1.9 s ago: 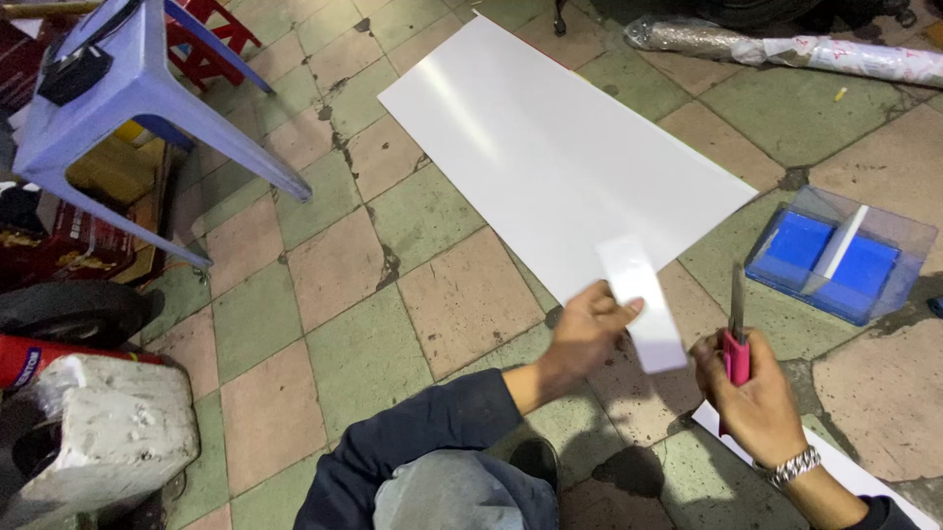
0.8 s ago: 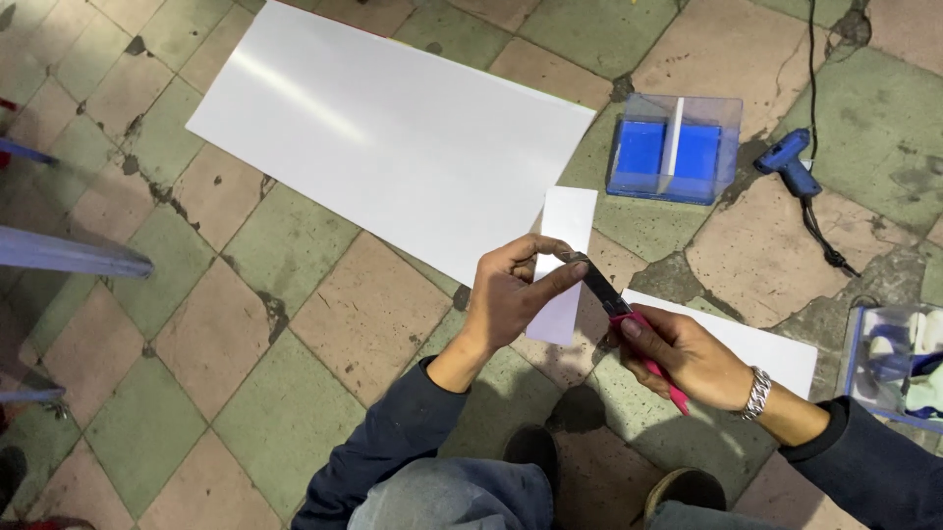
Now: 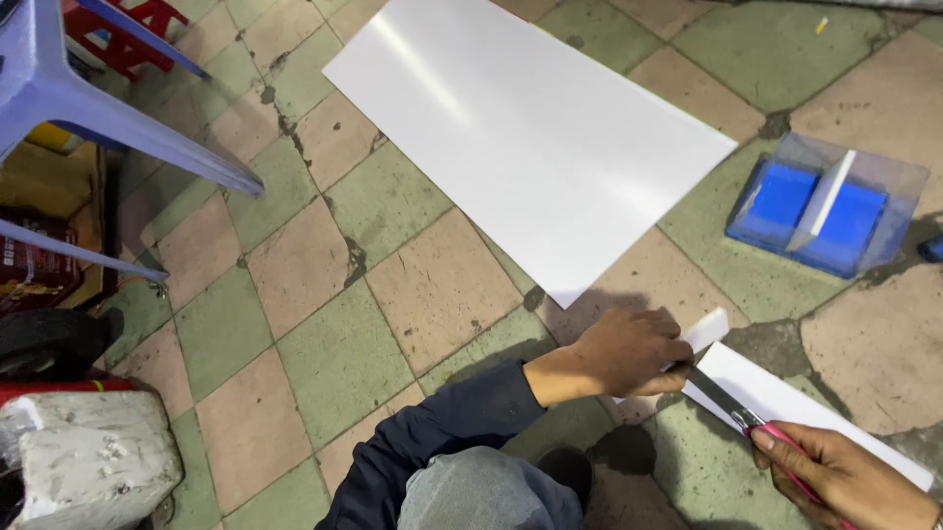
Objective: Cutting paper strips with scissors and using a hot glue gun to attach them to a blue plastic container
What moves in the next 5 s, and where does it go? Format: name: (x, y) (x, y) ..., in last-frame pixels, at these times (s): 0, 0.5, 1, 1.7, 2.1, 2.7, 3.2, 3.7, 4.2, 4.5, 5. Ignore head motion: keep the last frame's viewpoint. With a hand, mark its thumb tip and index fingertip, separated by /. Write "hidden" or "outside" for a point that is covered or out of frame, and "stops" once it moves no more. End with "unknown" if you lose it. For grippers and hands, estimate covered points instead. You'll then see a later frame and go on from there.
small narrow white strip: (675, 353) (660, 326) (634, 324) (745, 381) (742, 377) (746, 377) (746, 378) (744, 379) (729, 384) (731, 385) (737, 382)
pink utility knife: (766, 434) (836, 451) (835, 464) (801, 416) (798, 412) (797, 410) (798, 409) (794, 413) (797, 413) (794, 415) (802, 411)
left hand: (688, 375)/(677, 356) (679, 334)/(670, 324) (623, 335)/(644, 296) (732, 394)/(734, 344) (716, 415)/(753, 361) (723, 418)/(756, 363) (724, 418)/(757, 363) (721, 420)/(754, 366) (695, 427)/(738, 368) (702, 425)/(739, 369) (715, 436)/(752, 384)
right hand: (762, 440)/(761, 485) (821, 436)/(809, 487) (802, 454)/(805, 462) (752, 400)/(780, 419) (755, 395)/(785, 414) (759, 391)/(784, 411) (761, 391)/(789, 411) (755, 395)/(782, 415) (757, 394)/(781, 410) (756, 399)/(778, 411) (760, 399)/(788, 418)

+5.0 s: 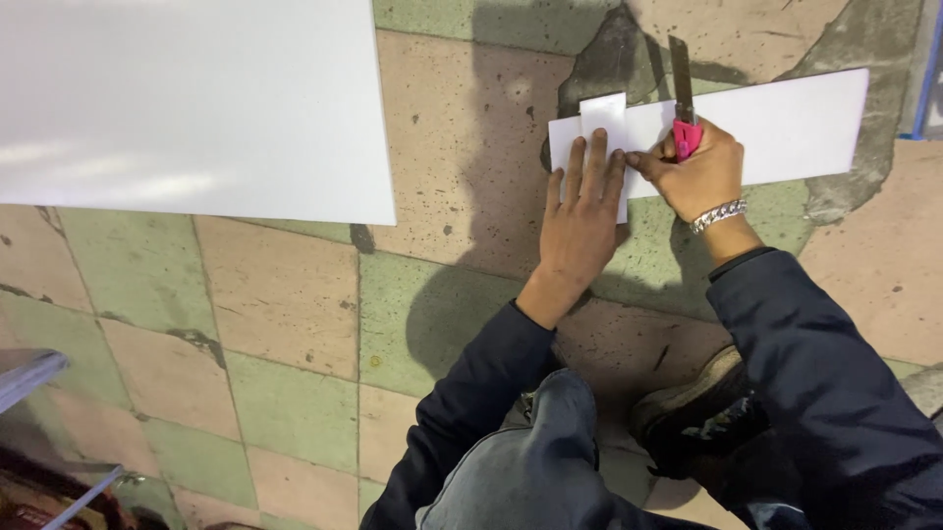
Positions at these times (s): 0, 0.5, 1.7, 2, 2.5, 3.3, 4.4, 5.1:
pink utility knife: (687, 134) (681, 135) (686, 136) (684, 134) (646, 193) (631, 188) (639, 264) (634, 180)
left hand: (621, 227)/(618, 150) (596, 226)/(620, 149) (608, 195)/(614, 164) (604, 187)/(619, 157) (602, 207)/(618, 134) (603, 196)/(621, 132) (605, 211)/(620, 134) (602, 179)/(624, 133)
right hand: (637, 154)/(675, 156) (633, 160)/(667, 158) (632, 157)/(665, 158) (635, 157)/(666, 155) (639, 197)/(646, 206) (625, 194)/(636, 204) (633, 276)/(642, 278) (624, 186)/(636, 197)

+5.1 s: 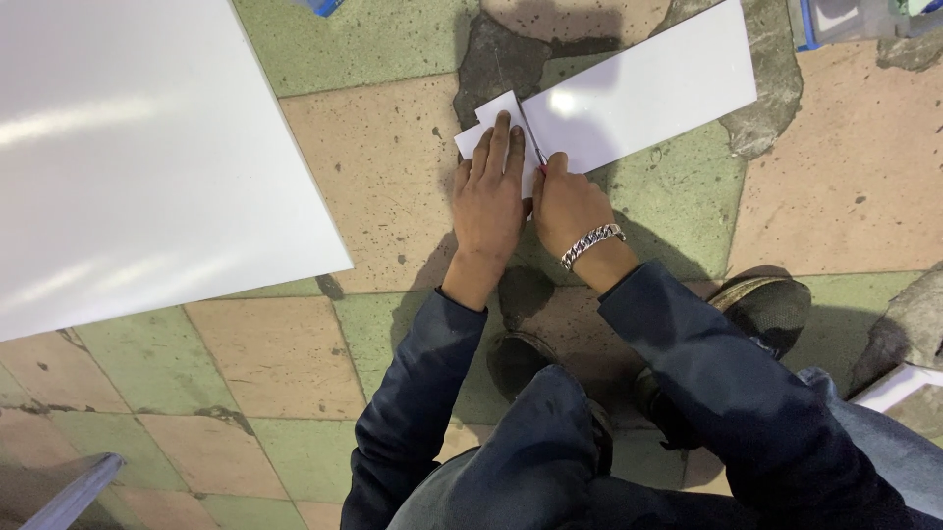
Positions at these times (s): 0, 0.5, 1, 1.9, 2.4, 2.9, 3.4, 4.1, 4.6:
small narrow white strip: (514, 153) (515, 155) (517, 158) (420, 165) stops
pink utility knife: (544, 168) (557, 197) (607, 211) (548, 154) (545, 157) (574, 244) (649, 218) (577, 233) (585, 230)
long white foam board strip: (611, 106) (611, 106) (611, 106) (611, 106) (611, 106) (611, 106) (617, 132) (613, 45) (639, 62)
left hand: (515, 175)/(516, 127) (532, 203)/(514, 129) (548, 180)/(513, 140) (516, 192)/(505, 146) (515, 191)/(506, 138) (520, 197)/(512, 140) (545, 253)/(495, 179) (513, 192)/(512, 173) (516, 192)/(515, 172)
right hand: (535, 176)/(553, 182) (550, 210)/(567, 213) (587, 205)/(600, 212) (535, 159)/(551, 167) (535, 164)/(551, 173) (569, 250)/(579, 260) (611, 200)/(634, 211) (556, 234)/(571, 238) (569, 234)/(582, 229)

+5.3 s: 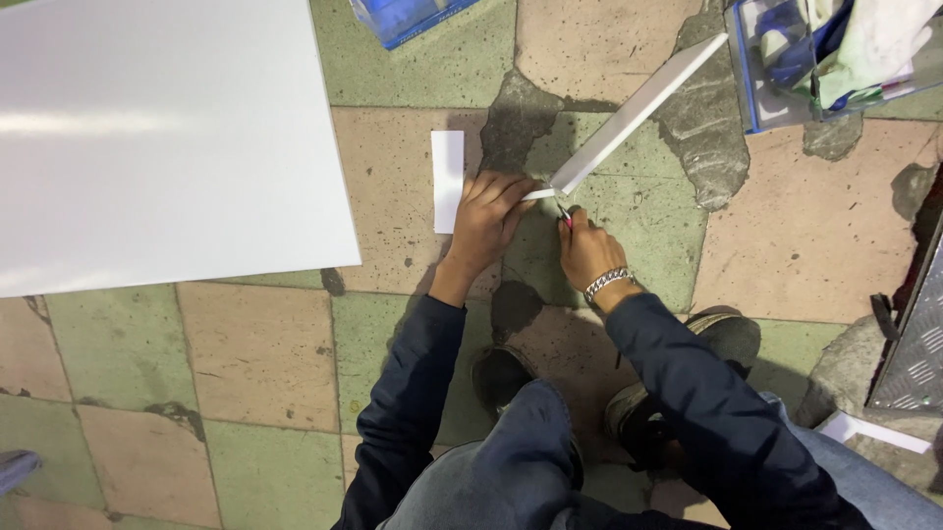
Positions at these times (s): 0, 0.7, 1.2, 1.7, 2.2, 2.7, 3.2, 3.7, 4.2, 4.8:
pink utility knife: (569, 222) (539, 189) (508, 130) outside outside outside outside outside outside outside
short white foam board rectangle: (530, 196) (478, 229) (446, 184) outside outside outside outside stops
left hand: (535, 197)/(537, 180) (459, 196)/(461, 184) (409, 134)/(398, 160) outside outside outside outside outside outside outside
right hand: (557, 224)/(572, 230) (488, 195)/(501, 199) (467, 137)/(492, 128) outside outside outside outside outside outside outside

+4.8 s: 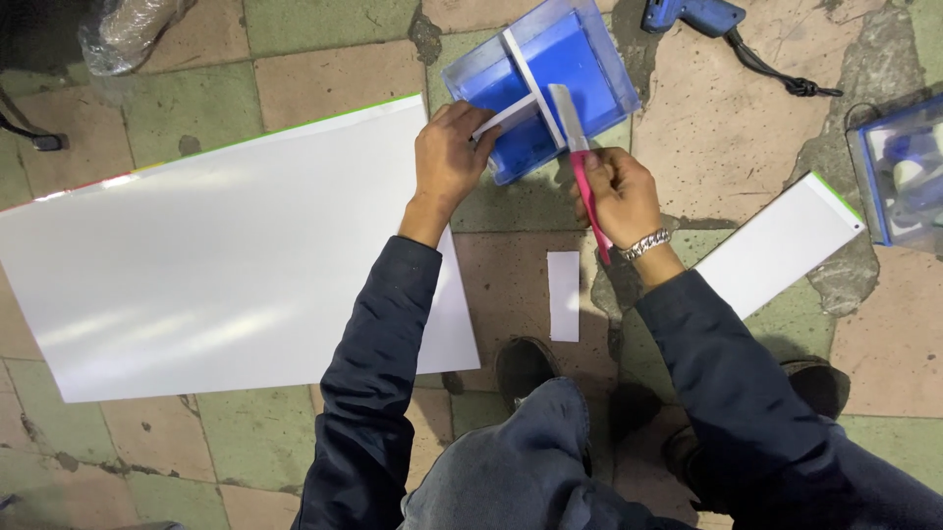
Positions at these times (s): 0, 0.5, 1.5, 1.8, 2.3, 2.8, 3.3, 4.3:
pink utility knife: (582, 169) (573, 167) (543, 217) (516, 197) (514, 190) (511, 202) (855, 178) (813, 277)
short white foam board rectangle: (504, 118) (504, 118) (507, 116) (506, 112) (508, 111) (509, 115) (671, 230) (732, 277)
left hand: (502, 130)/(494, 118) (501, 128)/(496, 117) (482, 116)/(475, 113) (483, 118)/(473, 103) (484, 118)/(475, 102) (483, 120)/(473, 101) (658, 219)/(674, 178) (627, 271)/(596, 247)
right hand: (593, 155)/(582, 162) (572, 156)/(569, 166) (537, 222)/(551, 200) (510, 208)/(525, 185) (508, 202)/(527, 182) (504, 210)/(522, 186) (773, 231)/(783, 114) (774, 278)/(792, 272)

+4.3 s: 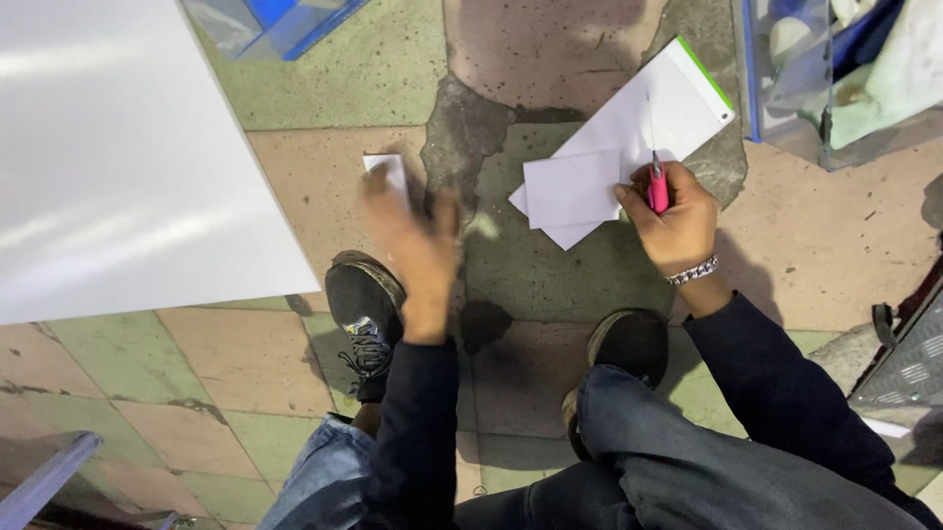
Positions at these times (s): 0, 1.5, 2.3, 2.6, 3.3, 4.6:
small narrow white strip: (386, 184) (575, 172) (573, 173) (567, 171) (380, 244) (372, 245)
pink utility knife: (659, 188) (653, 179) (649, 179) (645, 183) (440, 219) (437, 231)
short white foam board rectangle: (573, 188) (590, 180) (589, 179) (589, 184) (395, 241) (392, 239)
left hand: (444, 184)/(392, 154) (600, 193)/(579, 159) (594, 197)/(577, 160) (595, 212)/(566, 168) (401, 259)/(365, 244) (385, 243)/(344, 241)
right hand: (619, 189)/(637, 182) (614, 183)/(639, 167) (617, 183)/(637, 169) (617, 185)/(639, 180) (431, 236)/(443, 219) (418, 243)/(431, 237)

